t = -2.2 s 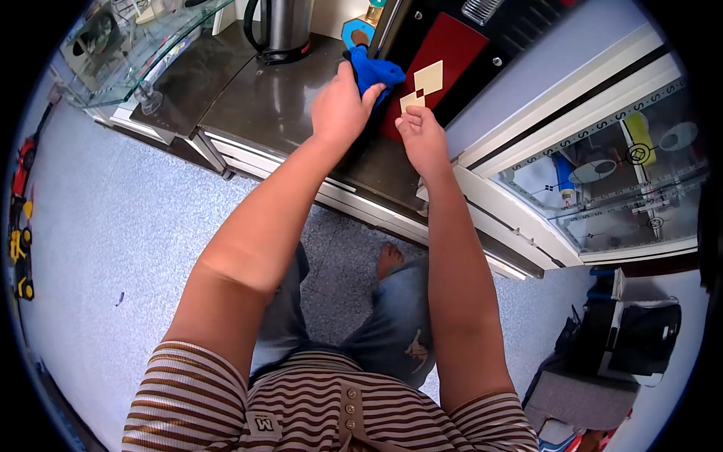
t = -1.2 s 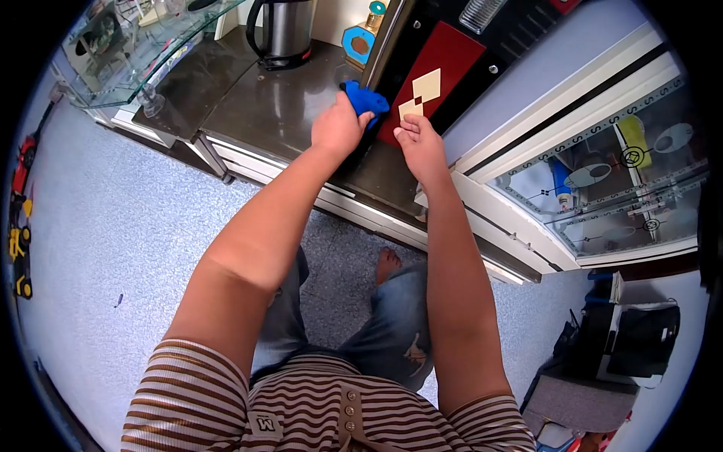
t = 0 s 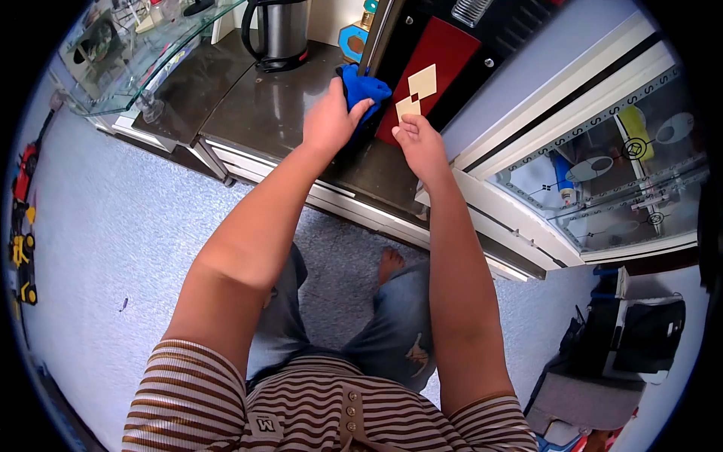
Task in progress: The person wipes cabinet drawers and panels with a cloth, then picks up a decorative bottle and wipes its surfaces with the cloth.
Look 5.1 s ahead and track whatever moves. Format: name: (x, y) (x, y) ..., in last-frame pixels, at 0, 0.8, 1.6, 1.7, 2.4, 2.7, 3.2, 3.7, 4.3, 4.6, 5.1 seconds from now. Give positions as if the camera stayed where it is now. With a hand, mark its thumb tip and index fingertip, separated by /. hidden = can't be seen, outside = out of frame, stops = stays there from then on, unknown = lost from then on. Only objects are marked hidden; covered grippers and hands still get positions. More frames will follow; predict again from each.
blue cleaning cloth: (364, 89) (358, 118) (392, 112) (387, 112) (377, 128) (366, 132) (375, 125) (391, 162) (413, 177) (416, 177) (398, 208)
gold octagonal bottle with teal cap: (354, 43) (354, 43) (354, 43) (354, 43) (354, 43) (354, 43) (354, 43) (354, 43) (369, 46) (334, 48) (358, 156)
left hand: (371, 104)/(341, 92) (370, 109)/(342, 102) (358, 95)/(339, 73) (360, 100)/(344, 75) (359, 129)/(346, 82) (357, 130)/(345, 81) (359, 130)/(347, 81) (332, 73)/(323, 64) (378, 24)/(362, 18) (337, 31)/(328, 26) (329, 49)/(347, 75)
right hand: (394, 128)/(404, 118) (391, 114)/(386, 112) (401, 91)/(417, 92) (394, 89)/(414, 87) (382, 102)/(400, 92) (369, 114)/(381, 100) (378, 103)/(392, 91) (390, 126)/(394, 115) (413, 168)/(420, 146) (418, 157)/(425, 138) (421, 131)/(402, 120)

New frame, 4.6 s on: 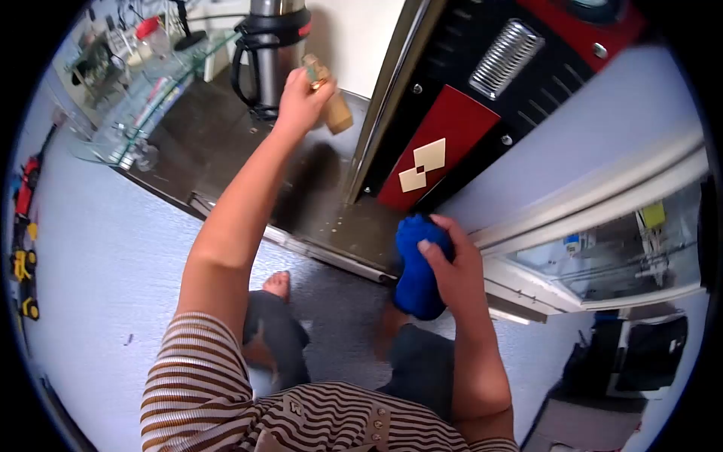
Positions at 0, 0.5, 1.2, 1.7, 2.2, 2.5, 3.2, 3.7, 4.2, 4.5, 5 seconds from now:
blue cleaning cloth: (419, 266) (400, 308) (417, 290) (390, 243) (400, 254) (440, 246) (387, 260) (401, 254) (422, 248) (402, 251) (393, 258)
gold octagonal bottle with teal cap: (331, 104) (358, 310) (365, 253) (351, 239) (371, 243) (380, 250) (370, 230) (372, 238) (377, 250) (368, 237) (369, 233)
left hand: (334, 83)/(324, 75) (318, 204)/(344, 221) (346, 248)/(342, 210) (354, 238)/(335, 201) (371, 235)/(352, 209) (383, 246)/(358, 213) (360, 225)/(349, 202) (362, 225)/(349, 202) (376, 242)/(352, 209) (367, 231)/(343, 203) (372, 233)/(344, 205)
right hand: (422, 245)/(430, 220) (427, 239)/(407, 217) (417, 242)/(422, 217) (387, 250)/(411, 215) (403, 258)/(419, 230) (432, 235)/(454, 209) (392, 264)/(399, 236) (397, 258)/(409, 234) (415, 245)/(430, 221) (395, 256)/(409, 229) (388, 262)/(400, 234)

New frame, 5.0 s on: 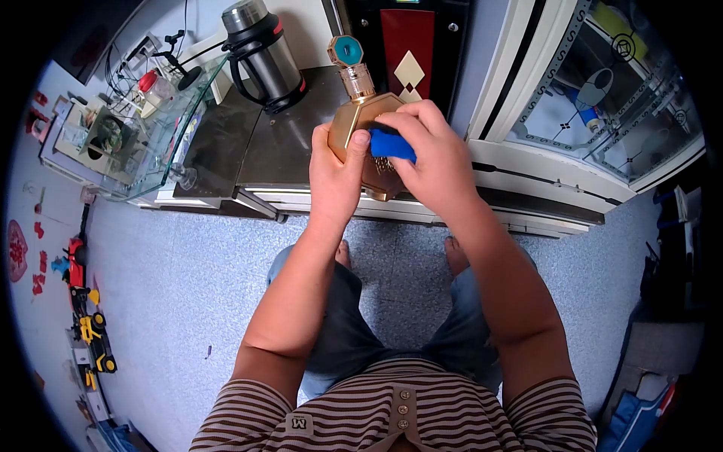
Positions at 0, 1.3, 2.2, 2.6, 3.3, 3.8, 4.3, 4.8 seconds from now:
blue cleaning cloth: (391, 145) (425, 137) (396, 145) (427, 137) (397, 142) (407, 139) (415, 134) (419, 134)
gold octagonal bottle with teal cap: (367, 136) (382, 146) (369, 138) (385, 146) (369, 137) (373, 141) (378, 145) (380, 146)
left hand: (364, 129)/(345, 127) (378, 136)/(352, 128) (376, 134)/(348, 127) (388, 141)/(356, 128) (378, 134)/(349, 127) stops
right hand: (391, 152)/(384, 119) (409, 126)/(414, 100) (392, 149)/(395, 119) (414, 125)/(425, 100) (391, 149)/(395, 119) (398, 138)/(406, 111) (407, 129)/(418, 105) (406, 127)/(416, 104)

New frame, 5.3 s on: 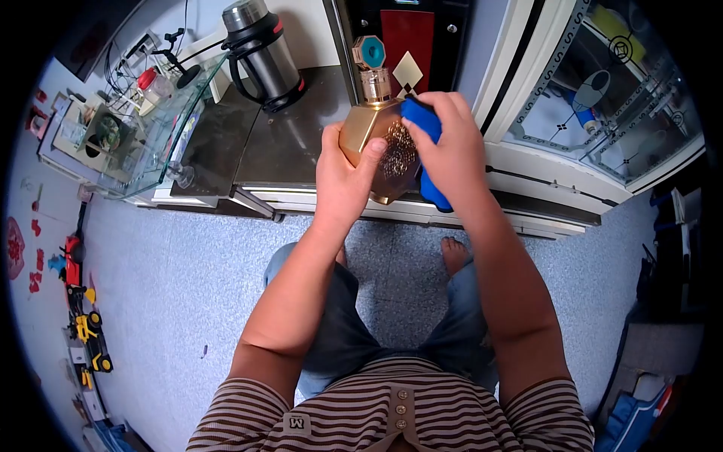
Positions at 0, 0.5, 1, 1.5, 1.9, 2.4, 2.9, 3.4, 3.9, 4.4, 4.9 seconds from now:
blue cleaning cloth: (425, 136) (426, 135) (426, 135) (425, 135) (430, 135) (426, 137) (383, 147) (381, 176) (390, 179) (382, 170) (312, 157)
gold octagonal bottle with teal cap: (382, 145) (382, 144) (382, 144) (382, 145) (384, 146) (382, 146) (376, 123) (366, 137) (369, 141) (361, 137) (288, 133)
smartphone: hidden hidden hidden hidden hidden hidden hidden hidden hidden (499, 441) (458, 258)
left hand: (385, 138)/(354, 126) (383, 137)/(353, 127) (380, 136)/(355, 126) (384, 139)/(354, 127) (386, 140)/(354, 127) (384, 138)/(354, 128) (382, 139)/(363, 130) (338, 135)/(342, 131) (347, 135)/(347, 131) (339, 131)/(341, 128) (262, 132)/(270, 131)
right hand: (414, 123)/(424, 99) (412, 122)/(423, 100) (413, 120)/(424, 99) (409, 121)/(422, 100) (415, 117)/(428, 98) (411, 120)/(423, 99) (378, 167)/(380, 117) (525, 337)/(527, 341) (476, 419)/(470, 425) (506, 445)/(524, 437) (466, 296)/(503, 236)

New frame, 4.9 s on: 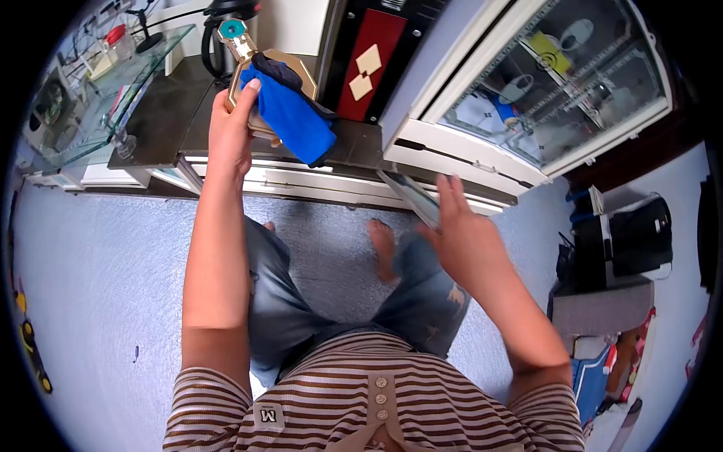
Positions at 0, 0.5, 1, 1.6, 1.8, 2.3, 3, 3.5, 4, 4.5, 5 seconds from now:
blue cleaning cloth: (288, 112) (270, 114) (275, 113) (287, 121) (305, 131) (301, 128) (285, 118) (265, 102) (322, 81) (343, 106) (410, 127)
gold octagonal bottle with teal cap: (271, 88) (251, 92) (255, 92) (265, 98) (280, 107) (277, 105) (257, 93) (233, 86) (302, 89) (323, 95) (387, 115)
smartphone: (412, 198) (350, 151) (349, 150) (353, 153) (353, 153) (353, 151) (233, 123) (211, 115) stops
left hand: (254, 80)/(251, 86) (228, 84)/(231, 86) (235, 81)/(235, 86) (265, 89)/(246, 91) (291, 100)/(266, 96) (287, 98)/(263, 94) (267, 96)/(245, 90) (241, 81)/(218, 88) (292, 85)/(278, 85) (295, 92)/(296, 91) (380, 98)/(361, 93)
right hand: (421, 230)/(447, 180) (346, 181)/(362, 143) (339, 171)/(366, 137) (377, 159)/(367, 148) (380, 163)/(368, 157) (346, 167)/(369, 141) (282, 88)/(264, 89) (285, 41)/(275, 42) (330, 96)/(330, 63) (339, 125)/(347, 90) (408, 133)/(419, 106)

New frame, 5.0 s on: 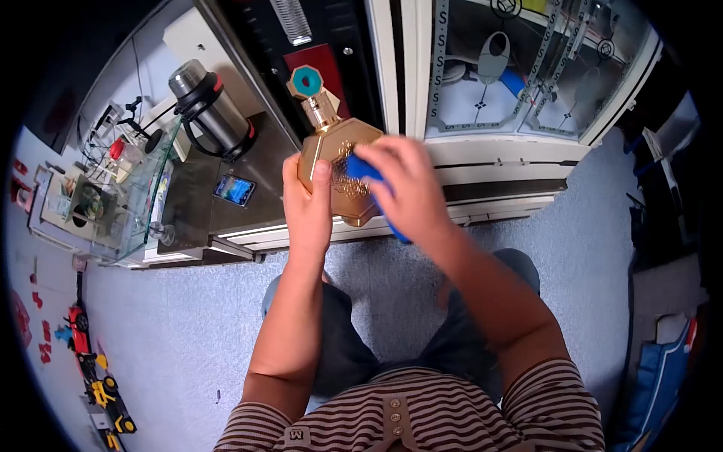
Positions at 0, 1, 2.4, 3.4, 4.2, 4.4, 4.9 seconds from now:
blue cleaning cloth: (366, 175) (456, 166) (547, 187) (549, 188) (543, 188) (555, 192) (543, 191)
gold octagonal bottle with teal cap: (342, 167) (425, 173) (515, 169) (501, 164) (518, 182) (516, 189) hidden
left hand: (318, 159)/(312, 152) (437, 177)/(404, 145) (504, 148)/(492, 136) (470, 135)/(474, 147) (522, 179)/(500, 152) (529, 197)/(502, 159) unknown
right hand: (371, 180)/(364, 149) (455, 170)/(463, 133) (542, 169)/(560, 153) (541, 179)/(558, 163) (536, 186)/(552, 168) (549, 180)/(563, 165) (540, 190)/(555, 174)

